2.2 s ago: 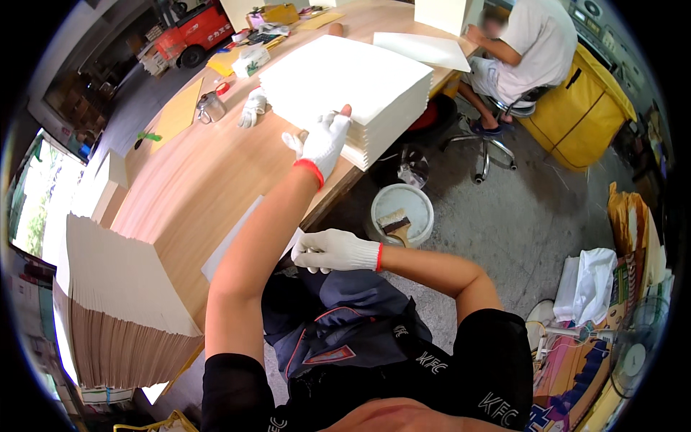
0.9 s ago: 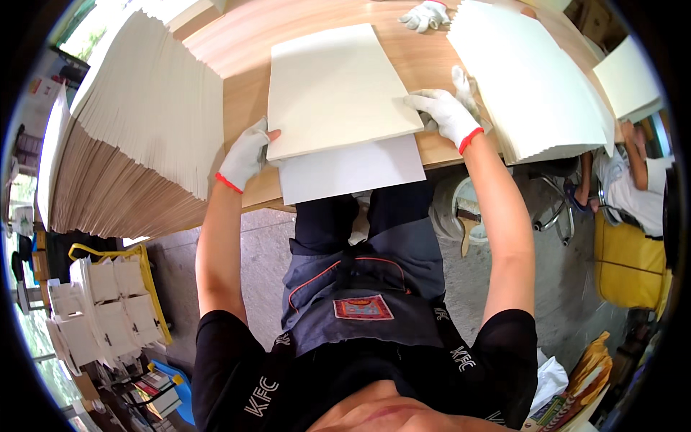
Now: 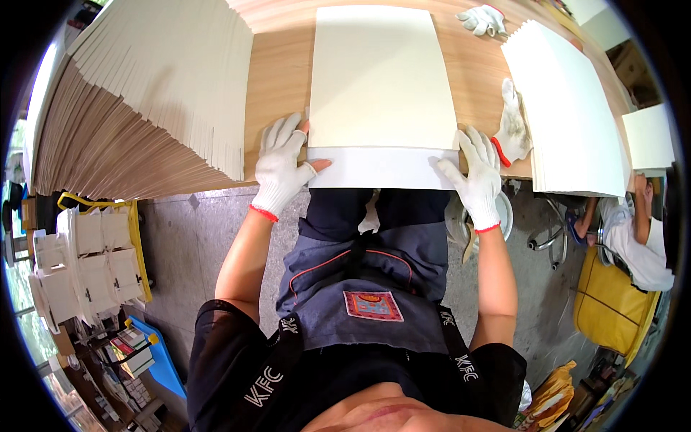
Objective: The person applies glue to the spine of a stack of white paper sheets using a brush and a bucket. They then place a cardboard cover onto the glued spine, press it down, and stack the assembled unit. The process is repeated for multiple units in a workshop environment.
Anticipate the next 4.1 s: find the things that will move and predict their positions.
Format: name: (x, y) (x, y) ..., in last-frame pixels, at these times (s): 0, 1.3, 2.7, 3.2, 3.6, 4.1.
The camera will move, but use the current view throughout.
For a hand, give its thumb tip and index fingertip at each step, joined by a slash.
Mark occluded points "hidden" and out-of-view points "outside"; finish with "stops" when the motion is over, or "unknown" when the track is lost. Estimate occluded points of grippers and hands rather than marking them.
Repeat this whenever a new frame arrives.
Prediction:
white paper pad: (380, 78) (382, 77) (392, 54) (381, 59) (389, 69) (387, 64)
printed brown cover strip with white back: (380, 168) (391, 171) (397, 129) (381, 127) (383, 125) (390, 131)
loose white glove with red cuff: (512, 127) (512, 127) (512, 127) (427, 156) (305, 151) (368, 150)
left hand: (325, 164)/(304, 130) (339, 183)/(339, 133) (337, 124)/(402, 129) (345, 122)/(409, 129) (348, 114)/(412, 129) (339, 118)/(405, 127)
right hand: (440, 162)/(463, 133) (440, 160)/(464, 130) (439, 109)/(447, 103) (438, 152)/(430, 144) (323, 147)/(323, 140) (370, 148)/(368, 141)

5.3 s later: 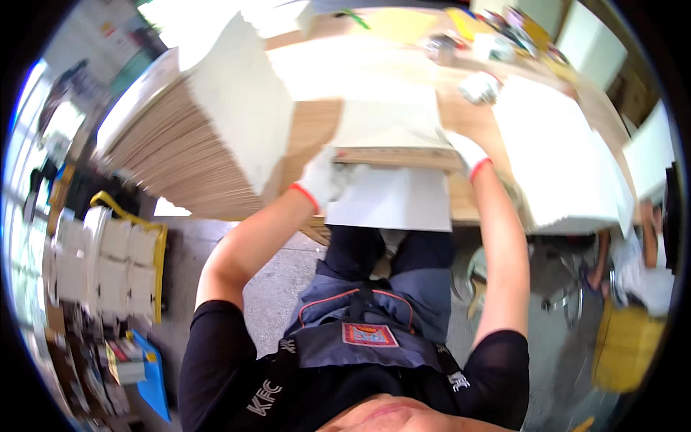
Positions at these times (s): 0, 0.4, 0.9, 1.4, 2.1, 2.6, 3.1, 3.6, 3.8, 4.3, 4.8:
white paper pad: (391, 125) (397, 48) (149, 33) (173, 60) hidden hidden hidden hidden hidden hidden hidden
white paper pad: (548, 149) (548, 149) (548, 149) (548, 149) (580, 162) (580, 156) (570, 131) (401, 141) (397, 147) stops
printed brown cover strip with white back: (395, 158) (408, 124) (167, 70) (172, 76) hidden hidden hidden hidden hidden hidden hidden
left hand: (339, 145)/(347, 150) (310, 120)/(290, 79) (102, 112)/(108, 107) (109, 126)/(104, 116) (529, 215)/(552, 194) (554, 172)/(555, 166) (544, 128)/(548, 137) (345, 153)/(349, 145) (342, 165)/(335, 154) (344, 216)/(328, 183) (345, 215)/(331, 185)
right hand: (452, 128)/(440, 134) (496, 96)/(488, 84) (211, 9)/(236, 9) (231, 27)/(241, 27) (421, 237)/(421, 246) (447, 252)/(441, 255) (454, 255)/(447, 257) (457, 155)/(454, 162) (447, 168)/(453, 169) (440, 212)/(460, 189) (439, 212)/(461, 186)

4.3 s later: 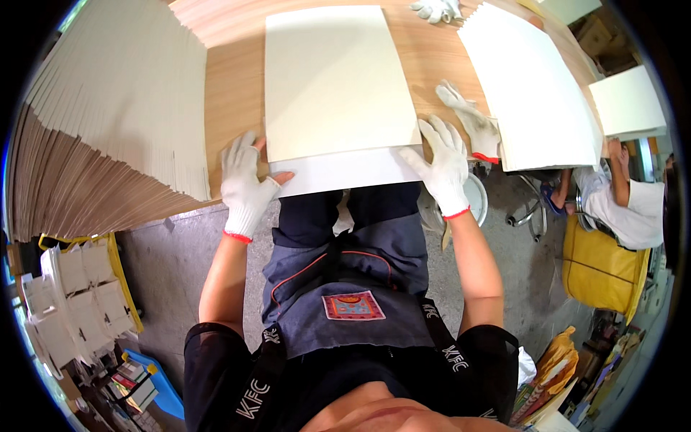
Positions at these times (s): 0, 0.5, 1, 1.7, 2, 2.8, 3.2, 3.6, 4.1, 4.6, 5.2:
white paper pad: (337, 82) (337, 81) (338, 81) (335, 81) (341, 78) (360, 63) (352, 66) (338, 72) stops
printed brown cover strip with white back: (345, 171) (345, 171) (345, 171) (353, 165) (349, 138) (342, 131) (344, 131) (349, 134) (344, 131) (348, 133) (348, 126)
loose white glove with red cuff: (475, 124) (475, 124) (475, 124) (475, 124) (475, 124) (475, 124) (440, 112) (323, 146) (354, 151) (265, 166) (470, 109)
left hand: (290, 176)/(262, 140) (291, 175)/(266, 142) (290, 175)/(266, 143) (306, 187)/(305, 137) (303, 161)/(308, 143) (299, 134)/(351, 115) (304, 132)/(369, 127) (316, 124)/(355, 120) (311, 128)/(356, 120) (314, 124)/(377, 128) (334, 136)/(366, 130)
right hand: (406, 152)/(426, 124) (404, 152)/(426, 120) (403, 154)/(425, 122) (413, 151)/(433, 119) (389, 126)/(397, 120) (378, 118)/(391, 116) (437, 121)/(431, 109) (327, 148)/(324, 141) (362, 155)/(340, 135) (276, 156)/(273, 149) (471, 107)/(462, 85)

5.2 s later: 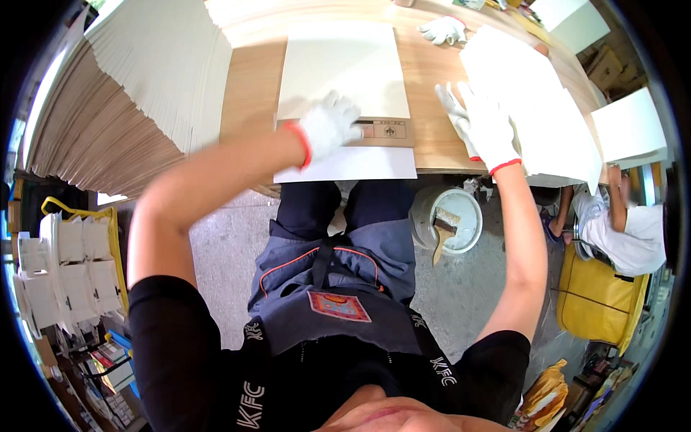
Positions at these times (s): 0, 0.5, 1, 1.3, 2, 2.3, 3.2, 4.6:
white paper pad: (343, 78) (349, 78) (353, 66) outside (89, 32) hidden hidden hidden
white paper pad: (524, 99) (524, 99) (524, 99) (524, 99) (524, 99) (524, 99) (544, 125) (404, 81)
printed brown cover strip with white back: (351, 133) (346, 128) (365, 92) (341, 52) (92, 47) hidden hidden hidden
loose white glove with red cuff: (460, 121) (472, 128) stops
left hand: (337, 139)/(367, 137) (290, 134)/(297, 133) (296, 86)/(301, 85) (204, 60)/(215, 30) (39, 126)/(46, 119) unknown
right hand: (464, 122)/(456, 102) (408, 150)/(399, 130) (416, 77)/(400, 76) (461, 33)/(446, 16) outside outside (424, 214)/(418, 216) (487, 137)/(461, 134)

